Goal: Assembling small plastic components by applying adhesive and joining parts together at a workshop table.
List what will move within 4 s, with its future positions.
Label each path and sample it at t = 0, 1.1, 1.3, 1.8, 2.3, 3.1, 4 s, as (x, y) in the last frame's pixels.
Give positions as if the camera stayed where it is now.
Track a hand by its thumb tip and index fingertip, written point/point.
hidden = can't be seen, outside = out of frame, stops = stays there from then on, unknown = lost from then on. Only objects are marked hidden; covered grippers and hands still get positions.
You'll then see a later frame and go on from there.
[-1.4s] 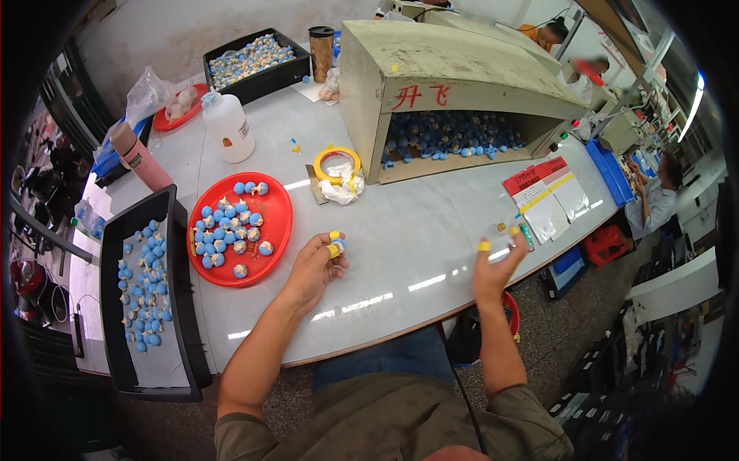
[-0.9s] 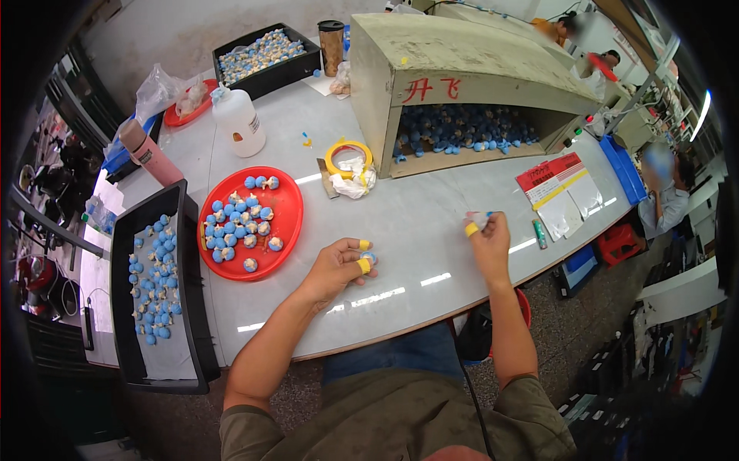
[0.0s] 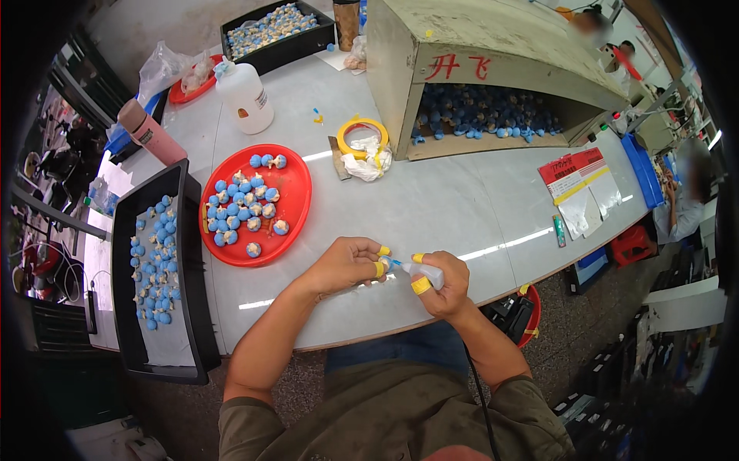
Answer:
small glue bottle with blue nozzle: (423, 274) (413, 287) (414, 283) (411, 281) (414, 283) (426, 280) (427, 277)
right hand: (420, 272)/(423, 258) (404, 284)/(412, 272) (406, 279)/(415, 268) (403, 280)/(411, 265) (406, 280)/(415, 269) (415, 278)/(425, 267) (417, 275)/(425, 264)

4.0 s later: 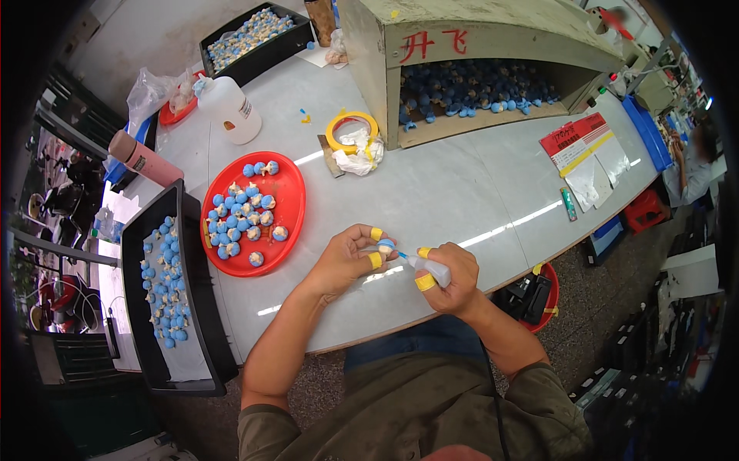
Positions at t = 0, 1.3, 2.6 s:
small glue bottle with blue nozzle: (431, 269) (426, 262) (458, 245)
right hand: (421, 267)/(428, 255) (418, 262)/(424, 248) (451, 249)/(461, 227)

